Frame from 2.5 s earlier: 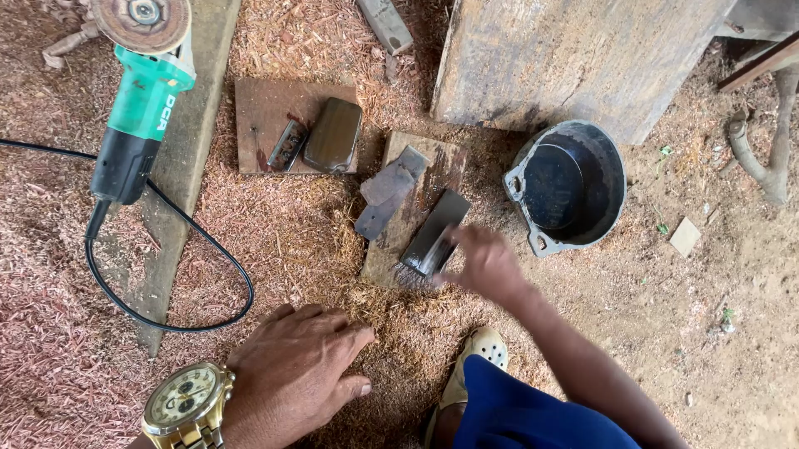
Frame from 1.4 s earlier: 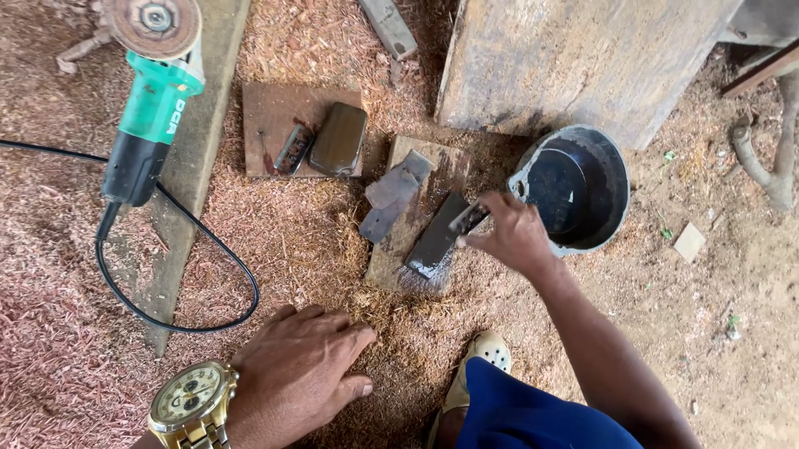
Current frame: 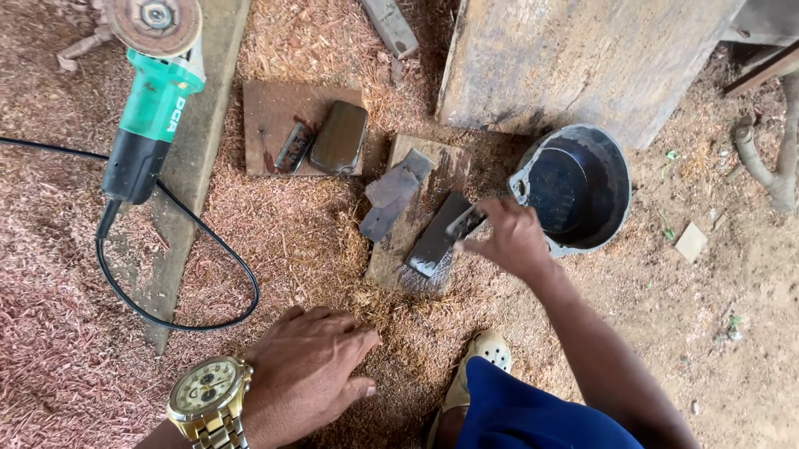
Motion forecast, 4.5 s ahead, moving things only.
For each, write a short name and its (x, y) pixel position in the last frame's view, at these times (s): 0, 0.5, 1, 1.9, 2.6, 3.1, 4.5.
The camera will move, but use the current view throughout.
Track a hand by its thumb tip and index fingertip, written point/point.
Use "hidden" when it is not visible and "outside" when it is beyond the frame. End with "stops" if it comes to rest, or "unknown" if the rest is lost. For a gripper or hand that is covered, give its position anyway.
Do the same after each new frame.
small metal planer blade in holder: (466, 223) (454, 234) (432, 270) (428, 272) (465, 219) (469, 217) (460, 227)
left hand: (372, 397)/(366, 342) (370, 394)/(356, 349) (373, 396)/(354, 352) (375, 397)/(353, 358) (370, 399)/(366, 344) (374, 400)/(370, 348) (374, 399)/(363, 353)
right hand: (460, 246)/(483, 207) (448, 261)/(466, 222) (430, 299)/(447, 244) (427, 300)/(442, 250) (458, 251)/(480, 203) (464, 242)/(483, 201) (452, 249)/(472, 208)

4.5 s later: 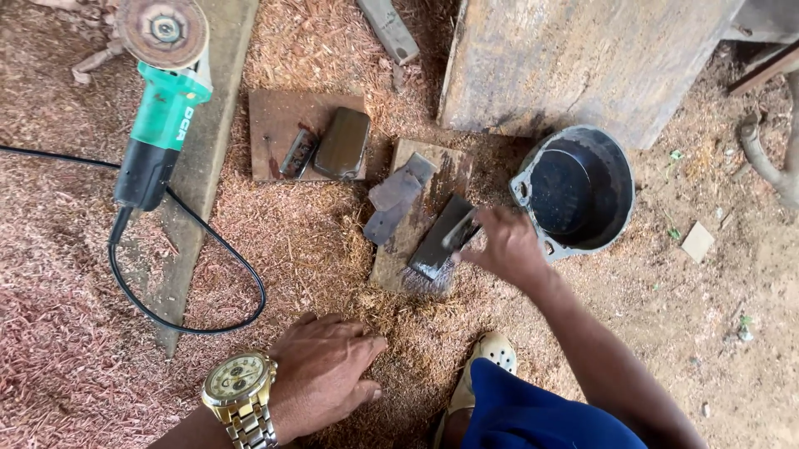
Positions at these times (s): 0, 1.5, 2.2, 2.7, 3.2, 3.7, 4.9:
small metal planer blade in holder: (462, 231) (428, 280) (466, 227) (467, 222) (440, 322) (416, 322) (457, 231)
left hand: (378, 401)/(367, 355) (379, 395)/(367, 353) (378, 406)/(373, 356) (379, 407)/(374, 357) (405, 357)/(405, 278) (413, 320)/(405, 315) (392, 342)/(386, 348)
right hand: (455, 252)/(474, 212) (427, 311)/(438, 257) (457, 249)/(482, 210) (460, 246)/(479, 206) (462, 344)/(426, 305) (456, 314)/(414, 337) (445, 254)/(477, 206)

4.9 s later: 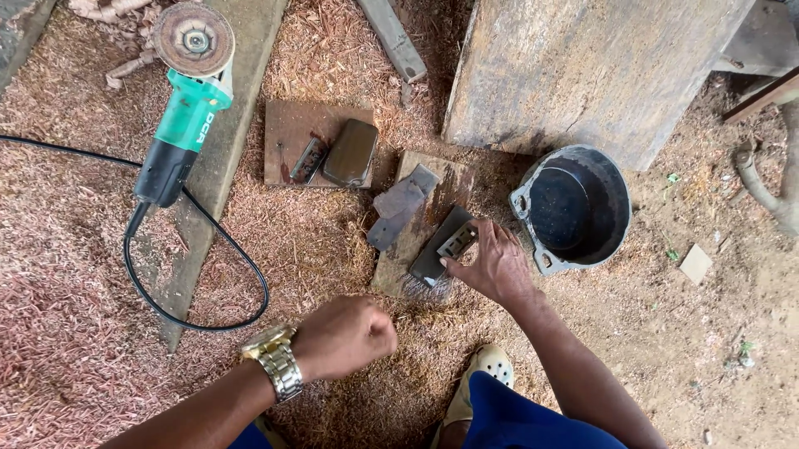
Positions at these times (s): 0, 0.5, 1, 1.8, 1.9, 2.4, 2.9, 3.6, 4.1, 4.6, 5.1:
small metal planer blade in holder: (458, 242) (457, 241) (475, 226) (433, 279) (466, 238) (446, 297) (565, 312) (652, 252) (574, 217) (571, 209) (565, 232)
dark rectangular sharpening stone: (441, 244) (441, 244) (441, 244) (441, 244) (441, 244) (441, 244) (451, 241) (444, 208) stops
rounded brown sharpening stone: (351, 151) (351, 151) (351, 151) (351, 151) (351, 151) (351, 151) (351, 151) (351, 151) (373, 178) (449, 264) (440, 263)
left hand: (391, 344)/(384, 351) (342, 374)/(353, 355) (354, 378)/(352, 355) (359, 380)/(357, 355) (355, 380)/(352, 360) (378, 321)/(368, 304) (461, 269)/(451, 216) (394, 158)/(371, 127) (395, 198)/(370, 138) (470, 280)/(458, 226) (414, 220)/(406, 201)
right hand: (446, 264)/(478, 219) (445, 264)/(476, 219) (463, 248)/(495, 210) (427, 297)/(457, 265) (453, 258)/(486, 236) (446, 322)/(452, 277) (605, 319)/(537, 307) (679, 266)/(633, 245) (562, 231)/(592, 205) (561, 220)/(590, 199) (548, 248)/(579, 223)

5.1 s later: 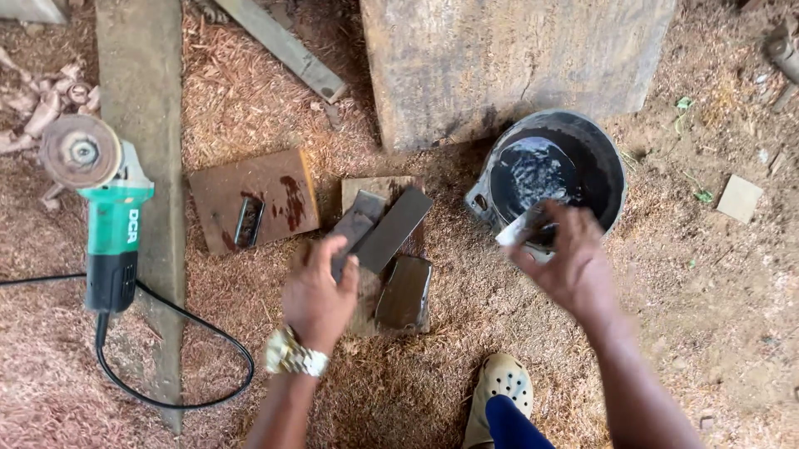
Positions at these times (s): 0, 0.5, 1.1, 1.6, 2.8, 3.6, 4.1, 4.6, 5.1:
small metal planer blade in holder: (524, 226) (409, 300) (404, 312) (391, 340) (392, 332) (393, 323) (382, 339) (420, 294) (435, 265)
left hand: (351, 259)/(337, 242) (134, 279)/(119, 259) (110, 302)/(96, 297) (112, 292)/(97, 289) (112, 286)/(99, 281) (103, 293)/(92, 285) (112, 291)/(100, 280) stops
right hand: (507, 251)/(542, 210) (399, 328)/(427, 272) (393, 335)/(430, 284) (381, 355)/(402, 310) (383, 337)/(412, 311) (384, 322)/(412, 295) (373, 368)/(386, 316) (405, 314)/(436, 280) (416, 283)/(454, 256)

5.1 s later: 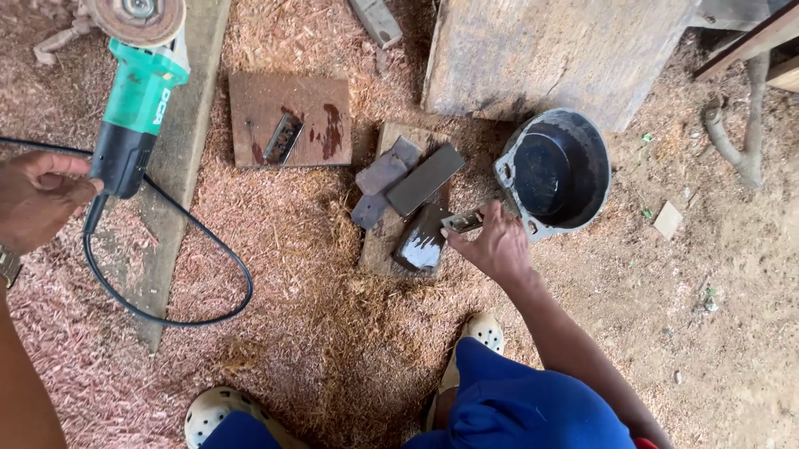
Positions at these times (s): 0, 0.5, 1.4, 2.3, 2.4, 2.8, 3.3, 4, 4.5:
small metal planer blade in holder: (463, 221) (446, 231) (410, 275) (420, 262) (406, 278) (462, 228) (488, 209) (442, 242) (484, 209)
right hand: (445, 233)/(479, 216) (441, 230)/(472, 217) (409, 282)/(438, 261) (405, 283)/(441, 252) (399, 296)/(433, 259) (445, 241)/(485, 213) (471, 221)/(509, 200) (430, 257)/(473, 242) (463, 226)/(502, 197)

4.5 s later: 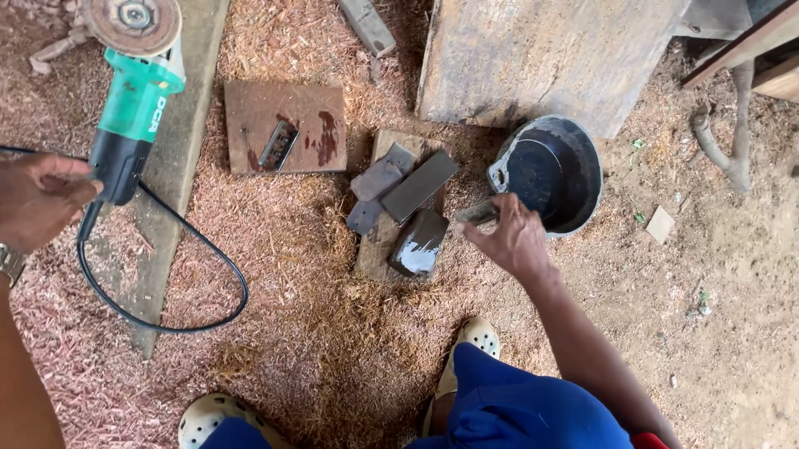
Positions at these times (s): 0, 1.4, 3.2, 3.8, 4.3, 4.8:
small metal planer blade in holder: (477, 213) (401, 288) (413, 269) (426, 252) (437, 160) (381, 151)
left hand: (99, 187)/(83, 176) (108, 169)/(96, 159) unknown
right hand: (457, 230)/(495, 201) (401, 304)/(424, 258) (403, 275)/(436, 234) (416, 280)/(440, 234) (454, 158)/(430, 159) (445, 126)/(347, 167)

